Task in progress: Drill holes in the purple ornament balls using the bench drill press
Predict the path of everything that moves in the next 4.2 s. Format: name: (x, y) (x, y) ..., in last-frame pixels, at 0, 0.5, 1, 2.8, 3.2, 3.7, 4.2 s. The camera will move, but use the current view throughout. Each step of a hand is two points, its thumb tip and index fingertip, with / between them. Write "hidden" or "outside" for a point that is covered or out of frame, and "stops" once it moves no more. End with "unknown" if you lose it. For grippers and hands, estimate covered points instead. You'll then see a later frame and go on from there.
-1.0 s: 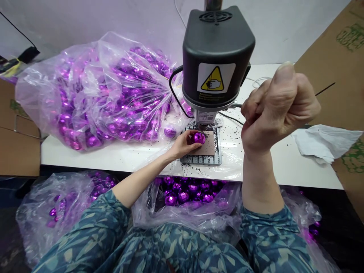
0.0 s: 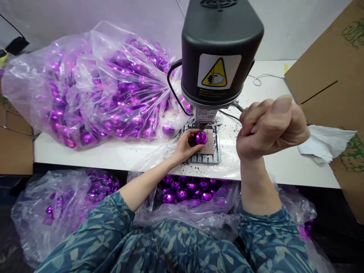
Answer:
purple faceted ornament ball: hidden hidden hidden (177, 107) (172, 117) (184, 137) (185, 134)
metal drill press feed lever: (239, 108) (239, 112) (241, 112) (242, 98) (242, 100) (242, 103) (242, 104)
left hand: (204, 146)/(199, 133) (204, 145)/(199, 133) (204, 145)/(199, 133) (183, 110)/(183, 107) (162, 108)/(172, 106) (179, 128)/(185, 130) (180, 128)/(182, 128)
right hand: (277, 102)/(261, 134) (257, 124)/(260, 145) (256, 119)/(251, 142) (303, 50)/(267, 110) (303, 51)/(266, 110) (301, 57)/(264, 109) (303, 62)/(269, 112)

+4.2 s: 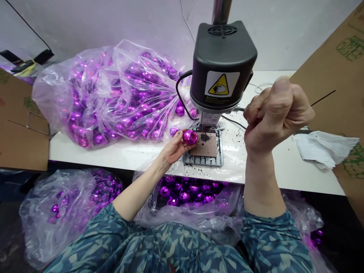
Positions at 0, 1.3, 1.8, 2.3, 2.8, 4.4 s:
purple faceted ornament ball: (190, 137) (201, 140) (204, 141) (205, 141) (205, 142) hidden
metal drill press feed lever: (242, 109) (244, 111) (245, 108) (240, 115) (240, 118) (243, 105)
left hand: (185, 131)/(187, 132) (205, 146)/(199, 135) (208, 147)/(203, 135) (208, 148)/(202, 136) (208, 147)/(202, 136) (183, 117)/(181, 108)
right hand: (285, 79)/(264, 116) (283, 81)/(266, 118) (286, 66)/(268, 109) (267, 111)/(258, 137) (250, 129)/(254, 148) (285, 67)/(265, 114)

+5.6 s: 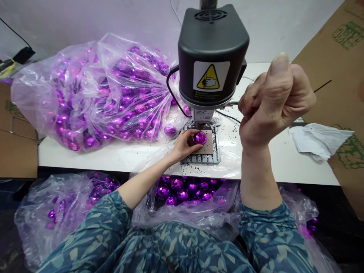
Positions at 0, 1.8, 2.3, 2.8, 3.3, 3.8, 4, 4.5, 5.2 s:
purple faceted ornament ball: (200, 138) (194, 206) hidden hidden hidden hidden hidden hidden hidden
purple faceted ornament ball: (188, 110) (188, 110) (188, 110) (171, 106) (188, 136) (199, 137) (200, 138) stops
metal drill press feed lever: (236, 103) (234, 101) (235, 98) (236, 98) (237, 102) (237, 103) (237, 103) (236, 104) (232, 114)
left hand: (202, 146)/(198, 132) (200, 195)/(198, 185) (176, 112)/(178, 107) (171, 102)/(174, 102) (190, 134)/(189, 129) (201, 141)/(198, 132) (203, 143)/(200, 131) stops
right hand: (282, 57)/(265, 106) (275, 41)/(260, 88) (279, 38)/(259, 95) (280, 43)/(261, 97) (282, 46)/(262, 99) (285, 49)/(266, 101) (277, 56)/(264, 103) (279, 67)/(262, 113) (243, 127)/(248, 147)

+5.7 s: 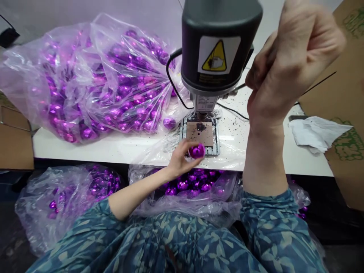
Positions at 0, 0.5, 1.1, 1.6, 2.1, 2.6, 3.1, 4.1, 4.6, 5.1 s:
purple faceted ornament ball: hidden hidden hidden hidden (166, 108) (181, 123) (184, 130) (200, 131) stops
metal drill press feed lever: (242, 86) (242, 84) (245, 74) (246, 74) (246, 78) (243, 83) (243, 84) (245, 86) (241, 91) (237, 99)
left hand: (203, 160)/(200, 148) (185, 161)/(193, 163) (169, 88)/(171, 82) (174, 92)/(171, 94) (154, 90)/(174, 101) (174, 116)/(186, 119) (180, 121)/(185, 119) (203, 138)/(198, 126) stops
right hand: outside/(278, 51) outside/(270, 61) outside/(268, 66) outside/(268, 68) outside/(265, 69) outside/(266, 72) outside/(269, 73) (306, 5)/(268, 79) (290, 55)/(263, 107) (254, 110)/(252, 130)

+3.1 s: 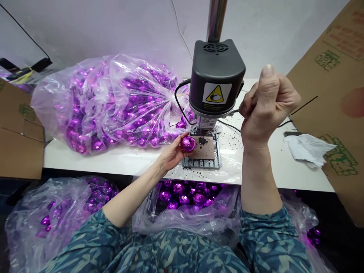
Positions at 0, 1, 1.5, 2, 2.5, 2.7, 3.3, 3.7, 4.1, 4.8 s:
purple faceted ornament ball: (188, 144) (202, 145) (203, 144) (203, 144) (197, 149) (211, 194) (213, 204) stops
purple faceted ornament ball: (181, 125) (181, 125) (181, 125) (181, 125) (181, 125) (181, 125) (177, 122) (177, 114) (192, 140) (202, 142)
metal drill press feed lever: (236, 111) (237, 112) (235, 116) (233, 120) (235, 110) (235, 110) (236, 109) (237, 108) (236, 111) (236, 112)
left hand: (185, 136)/(189, 133) (204, 151)/(200, 140) (206, 149)/(200, 140) (207, 150)/(201, 140) (203, 156)/(198, 147) (214, 204)/(217, 196) (182, 124)/(182, 121) (182, 118)/(179, 112) (191, 140)/(189, 135) (204, 150)/(198, 138)
right hand: (269, 67)/(255, 104) (269, 71)/(254, 108) (265, 97)/(253, 128) (247, 130)/(248, 145) (264, 62)/(258, 97) (263, 64)/(258, 97) (266, 58)/(256, 98) (269, 59)/(254, 98) (269, 61)/(256, 97) (268, 72)/(254, 101)

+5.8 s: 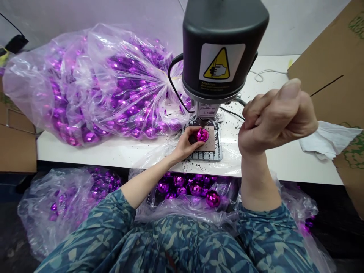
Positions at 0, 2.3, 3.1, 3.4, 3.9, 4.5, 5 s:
purple faceted ornament ball: (202, 135) (174, 194) stops
purple faceted ornament ball: hidden (176, 100) (195, 131) (200, 132) (200, 133) (203, 134) (202, 135)
metal drill press feed lever: (242, 103) (248, 90) (246, 94) (245, 95) (245, 93) (248, 85) (247, 85)
left hand: (206, 143)/(200, 130) (181, 102)/(180, 95) (197, 135)/(194, 125) (202, 140)/(198, 127) (203, 140)/(198, 128) (205, 141)/(203, 128) (206, 141)/(201, 129)
right hand: (292, 82)/(264, 124) (320, 2)/(270, 82) (318, 11)/(273, 84) (326, 12)/(272, 83) unknown

